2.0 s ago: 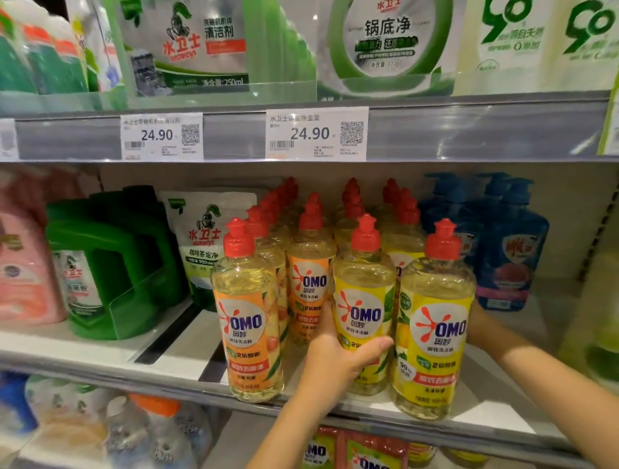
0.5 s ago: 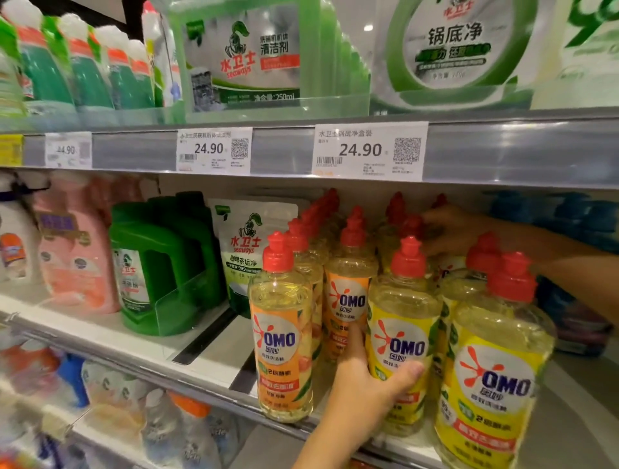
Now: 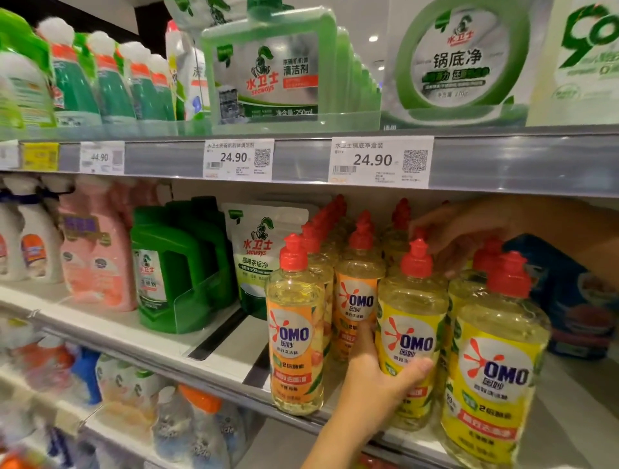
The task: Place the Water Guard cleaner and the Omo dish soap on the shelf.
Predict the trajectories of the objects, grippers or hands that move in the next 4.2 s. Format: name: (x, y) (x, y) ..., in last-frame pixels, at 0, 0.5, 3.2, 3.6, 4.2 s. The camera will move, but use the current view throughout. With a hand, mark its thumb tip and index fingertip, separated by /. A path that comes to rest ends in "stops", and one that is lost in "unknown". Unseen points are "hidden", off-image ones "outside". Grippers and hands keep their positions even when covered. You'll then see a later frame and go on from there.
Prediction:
orange-label OMO dish soap bottle: (358, 295) (357, 293) (352, 326) stops
left hand: (434, 364)/(390, 314) (446, 371)/(380, 314) (372, 235)/(381, 220) (374, 241)/(370, 240) (363, 248)/(362, 238)
right hand: (420, 266)/(408, 254) (365, 251)/(374, 238) unknown

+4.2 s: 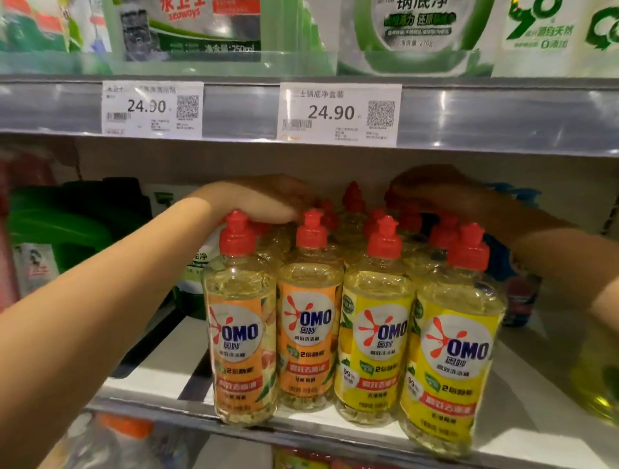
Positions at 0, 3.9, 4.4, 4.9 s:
right hand: (395, 190)/(389, 187) (394, 170)/(381, 186) (511, 231)/(478, 224) unknown

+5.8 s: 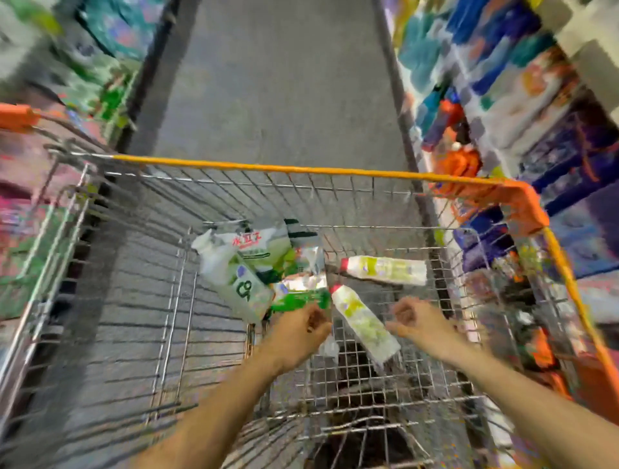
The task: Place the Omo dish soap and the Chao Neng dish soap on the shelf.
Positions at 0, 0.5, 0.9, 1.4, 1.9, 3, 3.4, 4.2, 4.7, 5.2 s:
white OMO cleaner bottle with red cap: (365, 323) (362, 318) (355, 320) (341, 290) (441, 325) hidden hidden hidden hidden hidden
left hand: (330, 320)/(326, 319) (305, 327)/(303, 327) (320, 317)/(317, 309) (336, 292)/(336, 279) (435, 343)/(425, 295) unknown
right hand: (382, 328)/(392, 319) (348, 339)/(368, 304) (346, 333)/(350, 312) (342, 293)/(337, 277) (442, 333)/(438, 291) unknown

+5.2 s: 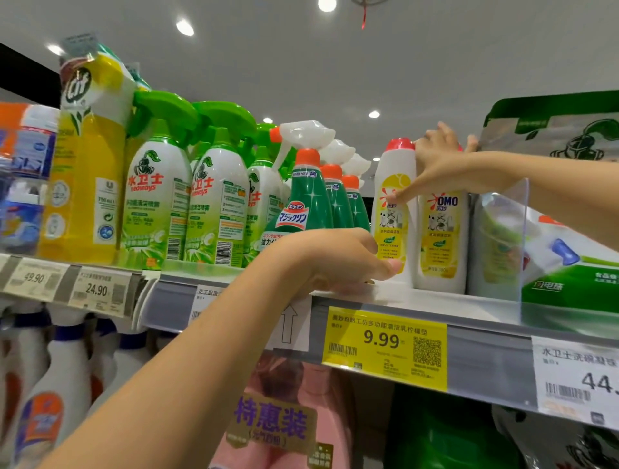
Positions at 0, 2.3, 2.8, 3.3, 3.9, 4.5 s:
white OMO cleaner bottle with red cap: (395, 213) hidden hidden hidden (404, 179) hidden
white OMO cleaner bottle with red cap: (442, 220) (442, 220) (442, 220) (442, 220) (445, 190) hidden

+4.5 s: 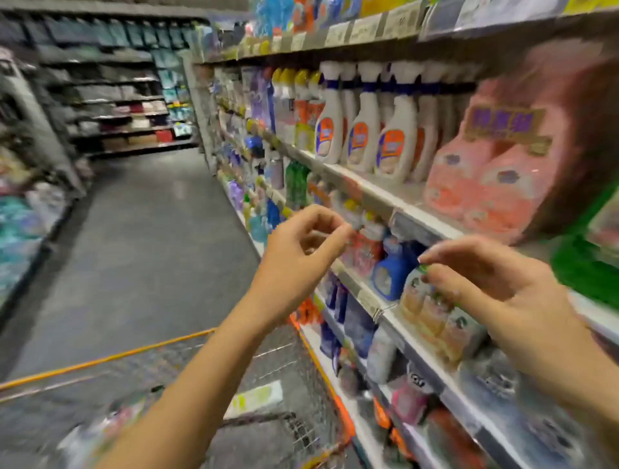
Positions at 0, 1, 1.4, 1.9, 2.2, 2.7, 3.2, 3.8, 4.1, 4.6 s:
white OMO cleaner bottle with red cap: (251, 399) (235, 408) (240, 414) (191, 414) (192, 393) (268, 335) (453, 116) outside outside outside
left hand: (348, 232)/(346, 241) (148, 465)/(147, 459) outside/(166, 463) (189, 437)/(193, 429) (196, 406)/(201, 401) (274, 334)/(279, 325) (434, 137)/(447, 135) outside outside outside
right hand: (432, 274)/(423, 278) (243, 424)/(247, 401) (257, 435)/(253, 411) (190, 426)/(191, 416) (183, 394)/(198, 387) (277, 338)/(281, 313) (451, 134)/(459, 107) outside outside outside

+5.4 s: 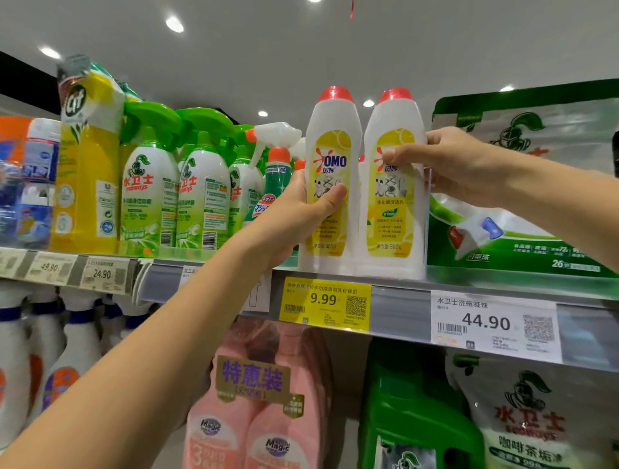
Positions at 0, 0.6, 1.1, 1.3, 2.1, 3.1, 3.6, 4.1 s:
left hand: (343, 188)/(336, 173) (345, 190)/(335, 177) (329, 166)/(296, 149) (331, 177)/(303, 158) unknown
right hand: (387, 159)/(377, 162) (382, 157)/(367, 158) (394, 148)/(387, 158) (436, 129)/(446, 113) unknown

